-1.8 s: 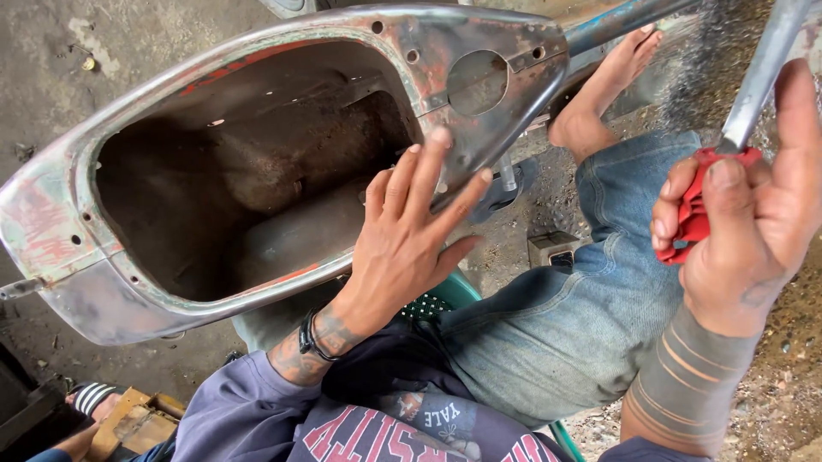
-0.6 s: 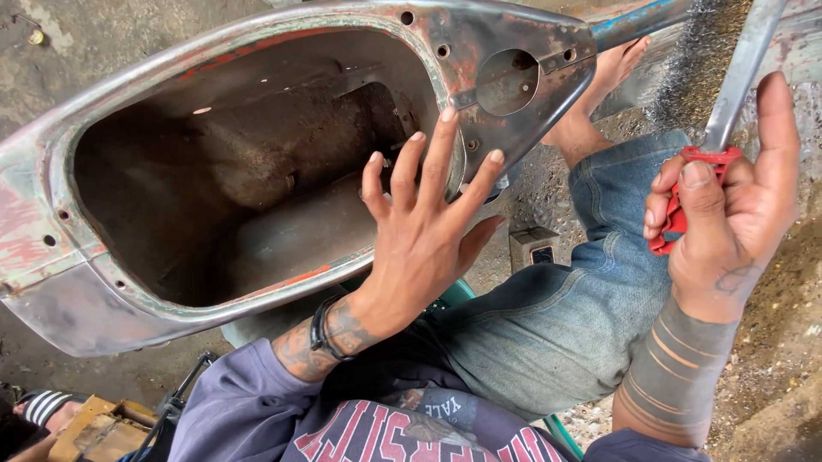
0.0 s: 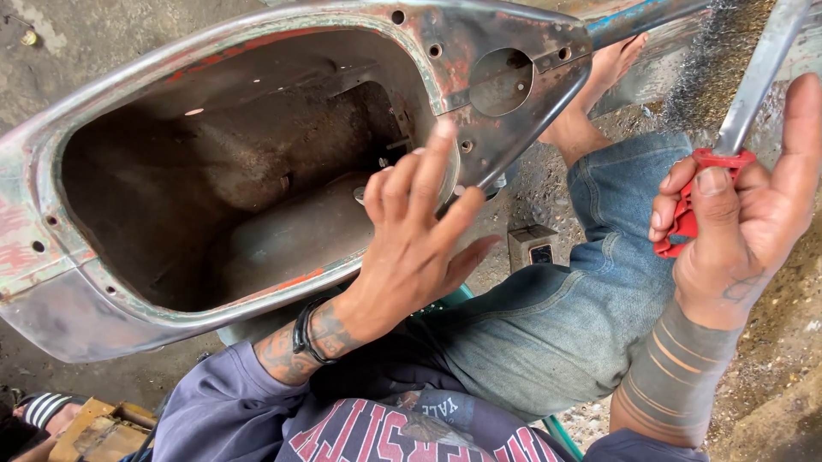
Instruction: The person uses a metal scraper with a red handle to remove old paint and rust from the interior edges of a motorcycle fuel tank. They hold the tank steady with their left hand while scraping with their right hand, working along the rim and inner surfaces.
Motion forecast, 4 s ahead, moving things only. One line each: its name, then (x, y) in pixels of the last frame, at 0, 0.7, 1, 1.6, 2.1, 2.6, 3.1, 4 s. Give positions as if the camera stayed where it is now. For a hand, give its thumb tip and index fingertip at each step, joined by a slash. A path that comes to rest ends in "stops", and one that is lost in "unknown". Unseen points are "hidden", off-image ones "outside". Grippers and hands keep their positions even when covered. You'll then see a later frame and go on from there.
red-handled wire brush: (744, 109) (738, 107) (669, 126) (508, 203) (495, 180) (506, 180) (515, 157) (501, 134)
left hand: (492, 244)/(485, 189) (440, 251)/(425, 203) (437, 248)/(424, 223) (419, 241)/(413, 213) stops
right hand: (704, 175)/(792, 116) (694, 183)/(770, 113) (640, 185)/(686, 155) (517, 282)/(531, 232) (500, 264)/(514, 217) (512, 266)/(526, 216) (521, 242)/(539, 194) (502, 223)/(517, 176)

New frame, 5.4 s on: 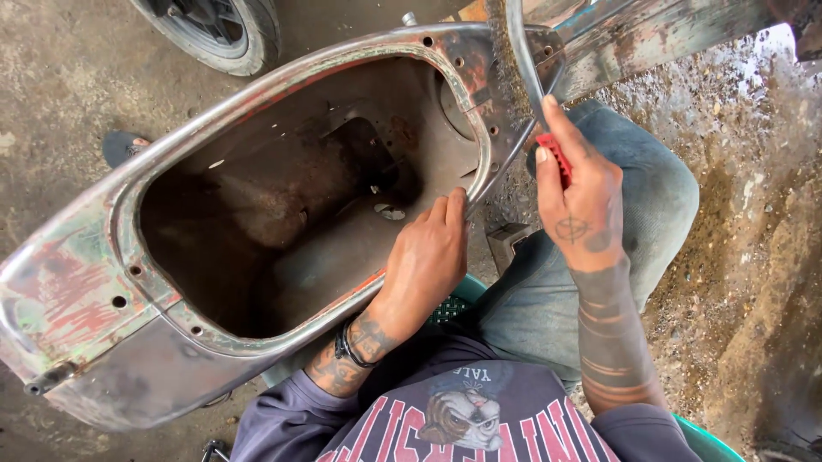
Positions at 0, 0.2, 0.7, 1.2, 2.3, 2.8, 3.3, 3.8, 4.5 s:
red-handled wire brush: (530, 87) (532, 182) (535, 179) (533, 184) (524, 125) (515, 139) (521, 145) (525, 158) (519, 102)
right hand: (545, 155)/(552, 106) (548, 228)/(553, 186) (551, 229)/(555, 186) (546, 235)/(552, 193) (538, 184)/(545, 136) (534, 200)/(538, 154) (540, 206)/(545, 160) (542, 216)/(547, 171) (534, 179)/(537, 130)

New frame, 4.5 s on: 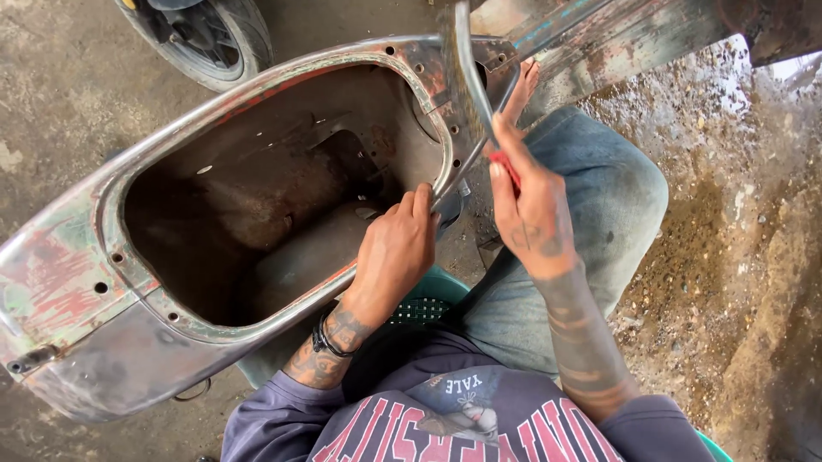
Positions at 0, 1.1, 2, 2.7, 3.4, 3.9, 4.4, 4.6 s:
red-handled wire brush: (480, 105) (482, 140) (481, 104) (491, 149) (500, 194) (506, 200) (504, 200) (481, 119)
right hand: (498, 175)/(499, 130) (509, 199)/(508, 154) (500, 167)/(500, 123) (509, 206)/(510, 161) (514, 237)/(517, 195) (519, 245)/(521, 202) (518, 248)/(521, 206) (503, 179)/(503, 134)

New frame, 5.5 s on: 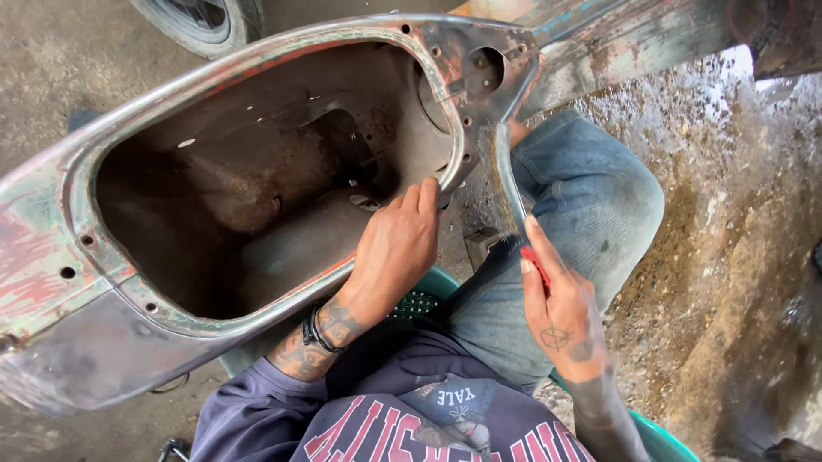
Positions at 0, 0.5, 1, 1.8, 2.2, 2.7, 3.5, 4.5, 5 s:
red-handled wire brush: (515, 205) (512, 207) (510, 201) (509, 122) (516, 202) (509, 198) (496, 124) (487, 109) (484, 129)
left hand: (436, 217)/(430, 196) (439, 215)/(429, 188) (441, 217)/(431, 188) (439, 213)/(428, 183) (438, 213)/(428, 182) (439, 212)/(430, 186) (435, 211)/(424, 178) (437, 211)/(427, 179) (432, 214)/(422, 188)
right hand: (527, 257)/(532, 211) (525, 256)/(527, 206) (525, 250)/(527, 200) (520, 188)/(527, 136) (528, 251)/(534, 204) (519, 246)/(524, 201) (508, 192)/(515, 142) (500, 180)/(503, 129) (499, 192)/(502, 142)

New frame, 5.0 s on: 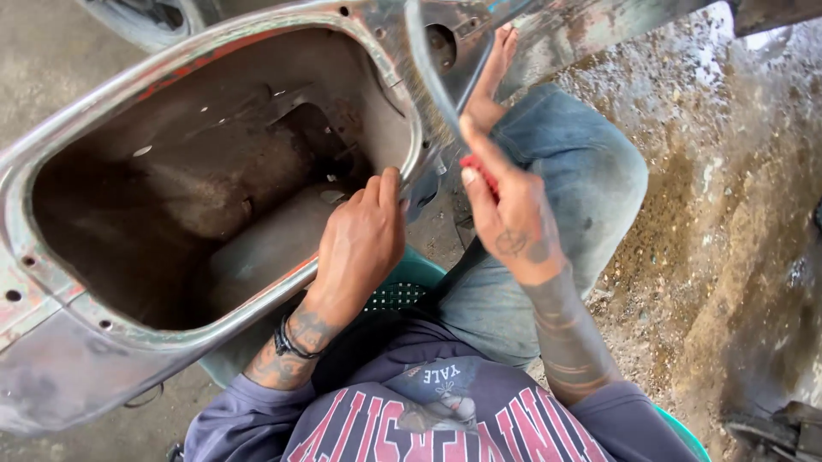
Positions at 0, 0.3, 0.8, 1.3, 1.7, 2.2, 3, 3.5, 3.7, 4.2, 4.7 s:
red-handled wire brush: (447, 113) (476, 181) (473, 175) (471, 179) (462, 169) (469, 175) (506, 16) (611, 5) (636, 12) (665, 20) (644, 22)
left hand: (403, 207)/(391, 181) (407, 206)/(394, 185) (406, 207)/(396, 186) (406, 207)/(393, 182) (407, 208)/(393, 184) (407, 209)/(394, 186) (403, 212)/(389, 184) (453, 179)/(435, 100) (504, 224)/(514, 181) (464, 228)/(472, 187) (452, 194)/(455, 123)
right hand: (469, 179)/(467, 126) (491, 232)/(495, 187) (490, 224)/(491, 178) (489, 229)/(489, 183) (483, 223)/(483, 175) (488, 227)/(489, 177) (512, 89)/(516, 31) (605, 68)/(633, 7) (624, 78)/(650, 20) (647, 75)/(674, 22) (631, 79)/(661, 27)

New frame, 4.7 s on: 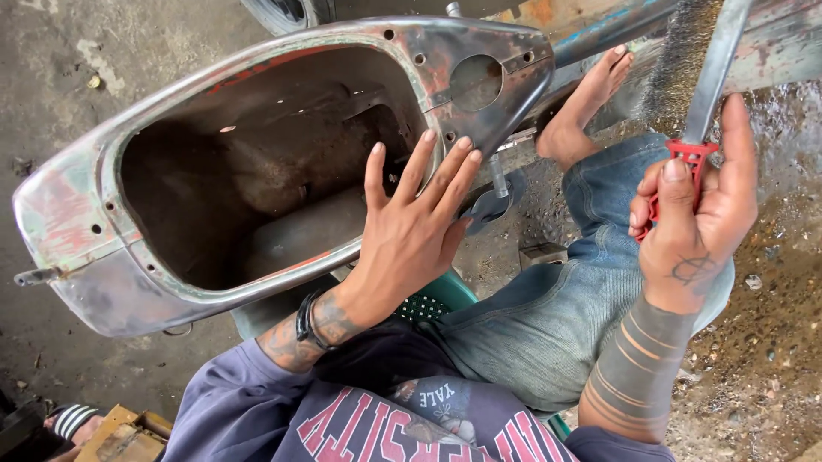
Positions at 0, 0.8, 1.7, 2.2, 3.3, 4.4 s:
red-handled wire brush: (705, 103) (554, 123) (496, 192) (500, 188) (521, 158) (551, 76)
left hand: (459, 224)/(475, 158) (370, 254)/(361, 201) (366, 247)/(358, 208) (367, 248)/(358, 209) (368, 252)/(362, 218) (297, 83)/(256, 35)
right hand: (672, 160)/(727, 112) (582, 179)/(581, 145) (541, 227)/(528, 177) (545, 225)/(534, 176) (550, 210)/(538, 170) (526, 70)/(578, 41)

